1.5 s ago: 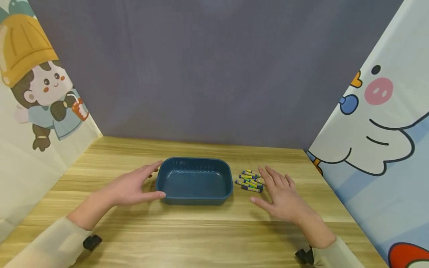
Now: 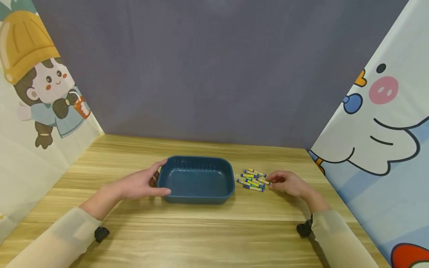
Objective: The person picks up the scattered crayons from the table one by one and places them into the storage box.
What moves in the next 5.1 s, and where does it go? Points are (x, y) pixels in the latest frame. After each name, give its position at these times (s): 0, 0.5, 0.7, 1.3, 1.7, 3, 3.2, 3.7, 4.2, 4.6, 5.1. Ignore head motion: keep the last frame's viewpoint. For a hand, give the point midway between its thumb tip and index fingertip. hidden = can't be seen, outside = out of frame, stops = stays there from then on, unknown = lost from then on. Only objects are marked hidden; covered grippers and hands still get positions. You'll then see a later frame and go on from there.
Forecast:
pale yellow crayon: (264, 181) (264, 181) (264, 180) (262, 174) (248, 168) (185, 167) (182, 168) (181, 177) stops
right hand: (270, 185) (269, 184) (270, 184) (268, 177) (253, 171) (189, 169) (185, 170) (184, 178) stops

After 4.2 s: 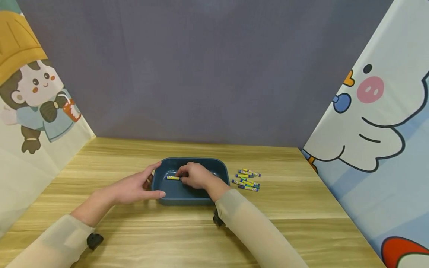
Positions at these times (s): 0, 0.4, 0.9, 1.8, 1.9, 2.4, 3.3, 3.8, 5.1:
golden yellow crayon: (251, 173) (251, 173) (251, 173) (251, 173) (251, 173) (251, 173) (255, 171) (255, 163) (186, 172)
right hand: (179, 180) (179, 179) (179, 178) (205, 157) (219, 155) (258, 169) (260, 173) (260, 165) (193, 173)

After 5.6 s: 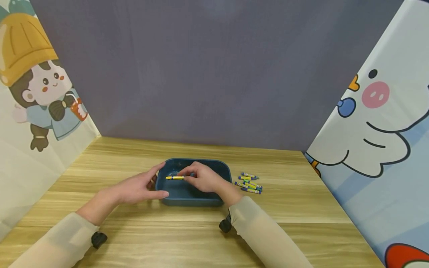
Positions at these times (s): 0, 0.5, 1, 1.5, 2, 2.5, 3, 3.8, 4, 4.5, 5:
gray-blue crayon: (249, 176) (249, 176) (249, 176) (249, 176) (249, 176) (249, 176) (249, 176) (252, 175) (257, 175) (257, 171) (237, 161)
right hand: (181, 178) (181, 183) (182, 184) (181, 184) (181, 171) (225, 157) (255, 170) (256, 174) (260, 175) (261, 172) (241, 163)

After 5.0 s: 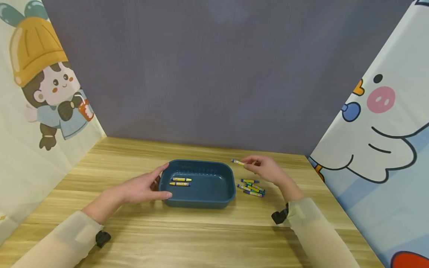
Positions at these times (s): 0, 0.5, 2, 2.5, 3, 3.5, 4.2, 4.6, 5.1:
gray-blue crayon: (240, 163) (206, 169) (180, 188) stops
right hand: (244, 165) (210, 171) (183, 190) (183, 190) (186, 177) (224, 162) (258, 175) (255, 181) (253, 181)

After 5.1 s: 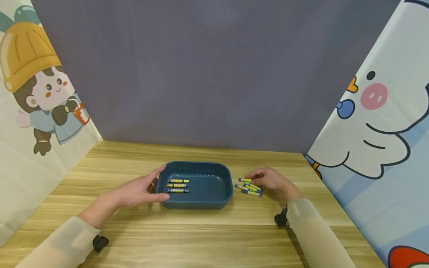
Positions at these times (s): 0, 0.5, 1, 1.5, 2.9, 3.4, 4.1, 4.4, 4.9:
dark blue crayon: (247, 180) (248, 175) (244, 167) (228, 165) (178, 197) stops
right hand: (251, 181) (253, 176) (248, 169) (231, 167) (182, 199) (182, 195) (219, 169) (246, 173) (259, 186)

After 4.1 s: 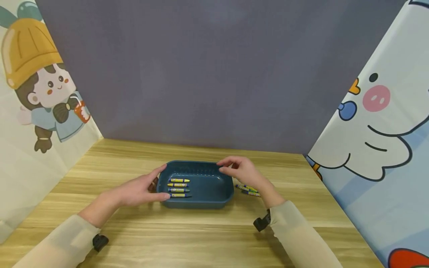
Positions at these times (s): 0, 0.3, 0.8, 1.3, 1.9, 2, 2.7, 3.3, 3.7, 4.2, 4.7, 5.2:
green crayon: (252, 186) (252, 186) (252, 186) (253, 185) (256, 177) (252, 173) (209, 169) (201, 177) stops
right hand: (221, 169) (248, 174) (260, 186) (262, 187) (262, 179) (257, 175) (214, 171) (204, 179) (205, 180) (205, 180) (206, 168) (244, 173)

